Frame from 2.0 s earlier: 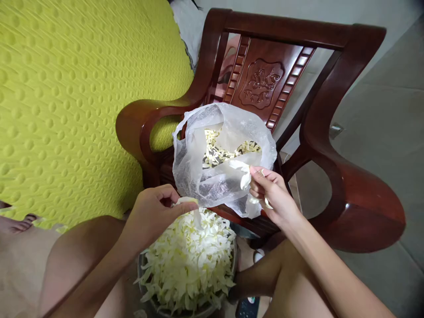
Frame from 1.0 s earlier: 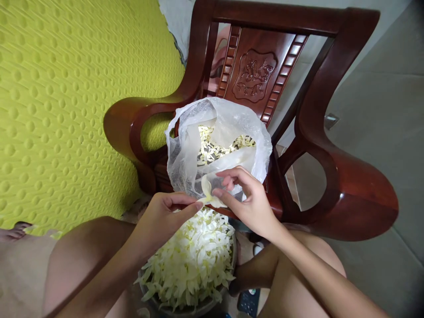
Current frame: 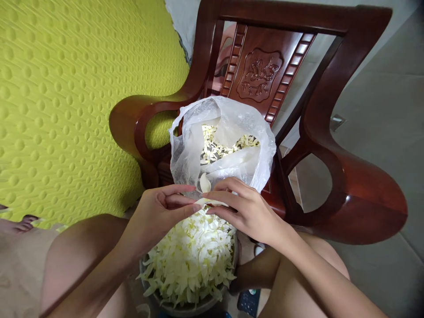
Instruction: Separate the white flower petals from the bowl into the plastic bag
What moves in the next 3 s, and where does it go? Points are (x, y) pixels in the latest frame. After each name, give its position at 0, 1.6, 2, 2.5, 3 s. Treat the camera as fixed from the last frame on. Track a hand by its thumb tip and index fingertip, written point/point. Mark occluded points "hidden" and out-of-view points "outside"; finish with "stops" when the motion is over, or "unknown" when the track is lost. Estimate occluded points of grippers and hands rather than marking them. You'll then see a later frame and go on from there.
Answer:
white flower: (206, 194) (208, 183) (219, 187) (214, 199) (216, 197)
left hand: (202, 205)/(196, 190) (173, 178)/(168, 188) (203, 192)/(200, 192) (197, 189)/(190, 194) unknown
right hand: (212, 212)/(203, 199) (215, 172)/(223, 167) (219, 176)/(235, 174) (215, 188)/(228, 183) (212, 189)/(221, 187)

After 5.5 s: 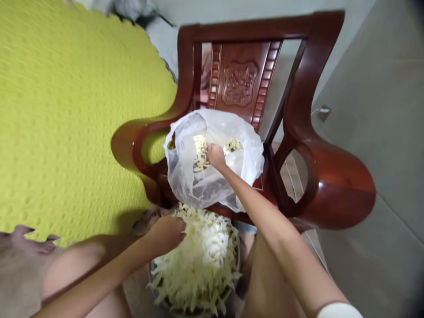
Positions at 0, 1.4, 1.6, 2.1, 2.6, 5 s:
white flower: hidden (185, 196) (186, 212) (182, 195) (188, 213) hidden
left hand: (183, 232)/(182, 236) (198, 218)/(181, 213) (196, 260)/(182, 238) (192, 215)/(180, 210) (184, 216)/(182, 222) (205, 277)/(205, 258)
right hand: (201, 151)/(203, 149) (189, 182)/(188, 183) (184, 211)/(179, 203) (195, 188)/(192, 181) (185, 220)/(186, 203) (207, 262)/(210, 286)

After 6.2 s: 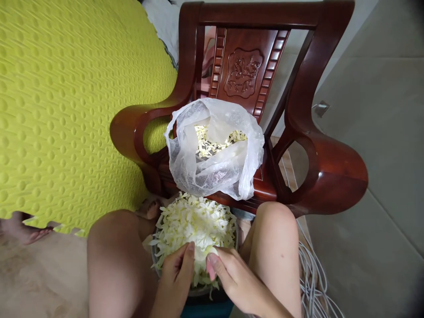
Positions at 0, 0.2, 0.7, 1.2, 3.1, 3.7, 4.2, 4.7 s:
white flower: (204, 254) (203, 255) (210, 260) (211, 257) hidden hidden (202, 233) (202, 208)
left hand: (196, 244)/(188, 272) (198, 243)/(189, 269) (195, 258)/(200, 253) (207, 259)/(199, 283) unknown
right hand: (210, 255)/(207, 276) (209, 256)/(199, 250) (216, 244)/(216, 275) (210, 243)/(216, 267) unknown

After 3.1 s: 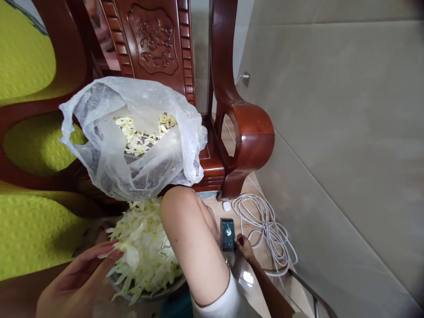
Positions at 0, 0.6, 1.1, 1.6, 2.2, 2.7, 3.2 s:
white flower: hidden hidden (136, 248) (106, 228) (122, 225) (132, 215) (126, 219)

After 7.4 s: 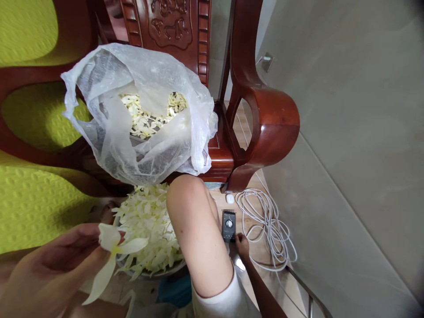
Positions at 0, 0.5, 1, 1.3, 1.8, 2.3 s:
white flower: hidden hidden (127, 236) (104, 239) (31, 252) hidden
white flower: hidden hidden hidden hidden (120, 235) (201, 198)

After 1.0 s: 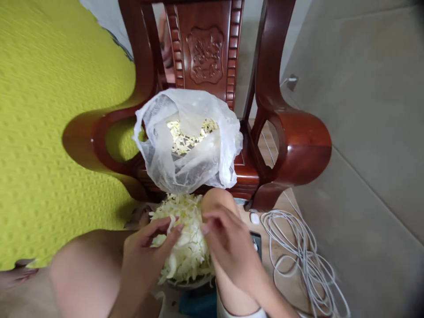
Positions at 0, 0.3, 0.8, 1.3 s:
white flower: (174, 231) (160, 230) (125, 228) hidden
white flower: hidden hidden (172, 228) (232, 208)
left hand: (176, 227)/(170, 222) (164, 229)/(162, 222) (114, 215)/(123, 217) unknown
right hand: (211, 226)/(208, 223) (163, 231)/(162, 233) (173, 220)/(180, 224) (236, 207)/(234, 203)

